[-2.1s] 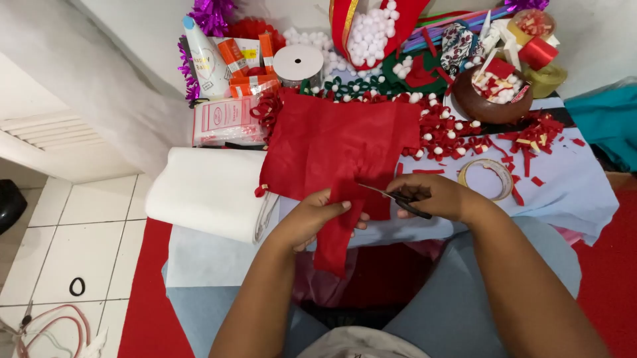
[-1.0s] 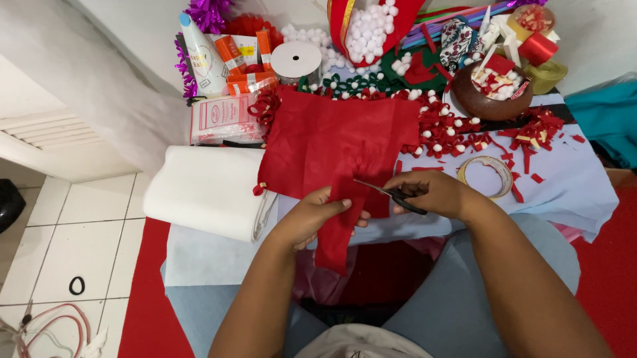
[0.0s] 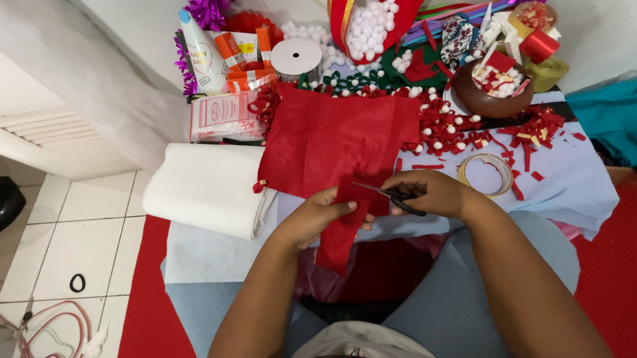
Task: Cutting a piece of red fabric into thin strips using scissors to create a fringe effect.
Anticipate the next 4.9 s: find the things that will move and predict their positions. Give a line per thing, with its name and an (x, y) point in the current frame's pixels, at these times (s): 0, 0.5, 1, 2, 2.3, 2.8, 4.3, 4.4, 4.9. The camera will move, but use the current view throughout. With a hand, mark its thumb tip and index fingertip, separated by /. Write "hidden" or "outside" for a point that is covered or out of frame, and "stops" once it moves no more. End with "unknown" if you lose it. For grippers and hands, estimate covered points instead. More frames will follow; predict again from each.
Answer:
narrow red fabric strip: (344, 226) (342, 225) (347, 228) (349, 231) (349, 234) (349, 233) (336, 216) stops
left hand: (356, 206)/(364, 196) (353, 204)/(363, 194) (360, 209)/(368, 197) (361, 211)/(370, 200) (364, 215)/(373, 206) (363, 214)/(372, 204) (345, 188)/(352, 188) (347, 190)/(354, 191) (349, 191)/(355, 192)
right hand: (393, 214)/(382, 190) (392, 209)/(383, 189) (390, 213)/(380, 191) (389, 216)/(374, 180) (390, 218)/(370, 178) (384, 215)/(369, 186) (394, 208)/(385, 183) (393, 209)/(384, 187) (392, 208)/(381, 187)

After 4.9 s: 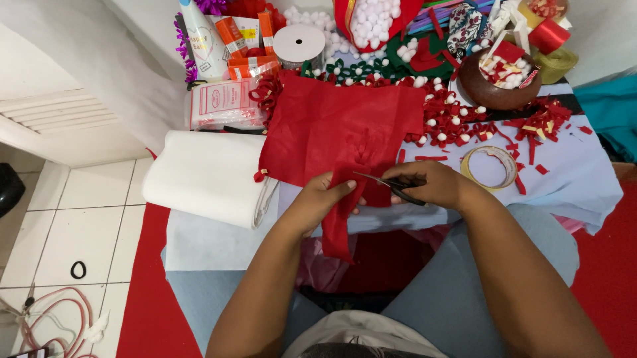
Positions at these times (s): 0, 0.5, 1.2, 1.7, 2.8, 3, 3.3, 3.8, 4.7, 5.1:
left hand: (353, 184)/(359, 185) (353, 183)/(359, 184) (362, 191)/(368, 191) (363, 192)/(368, 191) (350, 176)/(364, 180) (351, 178)/(365, 177) (352, 176)/(363, 174) (347, 173)/(362, 175) (356, 182)/(360, 173) (356, 182)/(361, 173)

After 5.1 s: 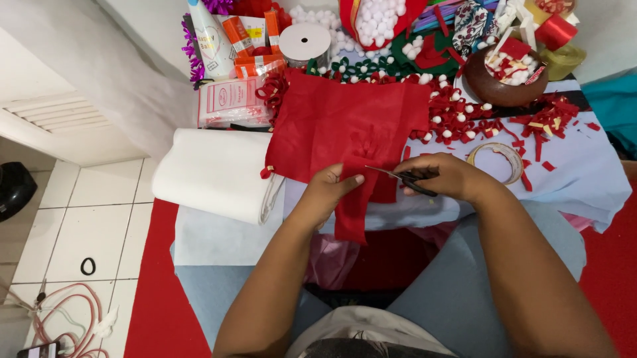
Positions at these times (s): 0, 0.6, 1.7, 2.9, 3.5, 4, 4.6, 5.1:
black-handled scissors: (401, 177) (401, 177) (397, 178) (393, 177) (391, 179) (388, 178) (393, 170) (406, 169)
left hand: (359, 179)/(364, 171) (359, 180)/(364, 171) (346, 169)/(356, 176) (349, 170)/(359, 177) (351, 168)/(362, 176) (356, 173)/(366, 180) (347, 167)/(359, 175) (354, 174)/(359, 163)
right hand: (406, 193)/(397, 174) (406, 194)/(396, 173) (402, 195)/(393, 173) (398, 195)/(389, 173) (397, 197)/(389, 173) (395, 197)/(384, 173) (399, 189)/(387, 167) (411, 184)/(401, 165)

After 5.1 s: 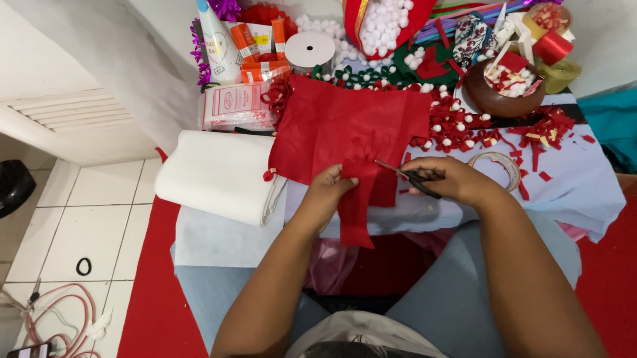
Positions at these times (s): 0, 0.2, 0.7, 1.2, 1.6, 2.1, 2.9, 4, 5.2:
black-handled scissors: (408, 176) (408, 179) (412, 180) (409, 181) (408, 181) (409, 180) (397, 182) (394, 184) (408, 166)
left hand: (356, 179)/(362, 169) (355, 178)/(360, 174) (346, 172)/(359, 174) (347, 173)/(358, 177) (347, 173)/(359, 177) (347, 172)/(359, 175) (352, 173)/(363, 179) (358, 177)/(368, 183) (356, 177)/(367, 173)
right hand: (413, 191)/(402, 172) (413, 195)/(402, 178) (418, 194)/(404, 179) (413, 197)/(401, 179) (413, 196)/(400, 177) (418, 193)/(402, 176) (404, 198)/(394, 178) (398, 202)/(390, 179) (419, 179)/(403, 162)

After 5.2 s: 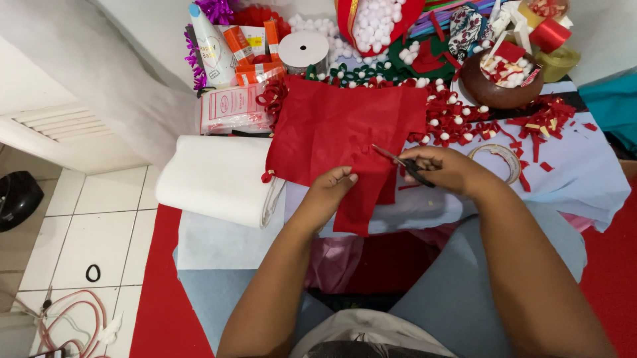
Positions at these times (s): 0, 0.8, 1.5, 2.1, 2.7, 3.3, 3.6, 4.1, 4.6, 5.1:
black-handled scissors: (404, 164) (404, 173) (404, 174) (400, 174) (395, 176) (395, 176) (393, 177) (399, 170) (399, 172) (418, 149)
narrow red fabric strip: (359, 202) (358, 196) (357, 197) (359, 198) (361, 201) (360, 201) (359, 202) (359, 199) (345, 193) (366, 199)
left hand: (352, 177)/(363, 173) (347, 173)/(356, 169) (349, 174)/(358, 169) (352, 176)/(363, 171) (357, 181)/(368, 176) (355, 178)/(364, 174) (354, 176)/(366, 178) (353, 174)/(360, 170) (337, 169)/(340, 164) (360, 209)/(357, 188)
right hand: (416, 177)/(399, 160) (409, 187)/(397, 169) (412, 187)/(397, 170) (408, 190)/(394, 171) (402, 192)/(390, 172) (403, 192)/(390, 171) (401, 194)/(390, 172) (406, 186)/(392, 167) (394, 192)/(389, 161) (387, 171)/(408, 141)

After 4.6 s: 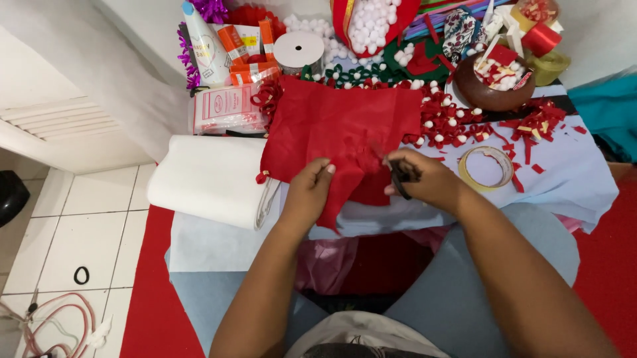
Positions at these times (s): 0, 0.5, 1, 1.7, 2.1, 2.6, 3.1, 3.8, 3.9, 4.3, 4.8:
black-handled scissors: (395, 172) (414, 149) (419, 146) (410, 151) (366, 200) (365, 198) (364, 197) (369, 195) stops
narrow red fabric strip: (341, 193) (362, 199) (354, 186) (355, 186) (336, 179) stops
left hand: (334, 169)/(337, 164) (356, 209)/(353, 188) (341, 180)/(337, 170) (342, 171)/(347, 175) (300, 158)/(314, 166) (305, 157)/(321, 170) stops
right hand: (390, 192)/(386, 161) (383, 171)/(405, 141) (385, 164)/(410, 137) (381, 168)/(399, 140) (349, 222)/(355, 203) (351, 218)/(358, 205) (351, 217)/(358, 206) (355, 213)/(360, 201) stops

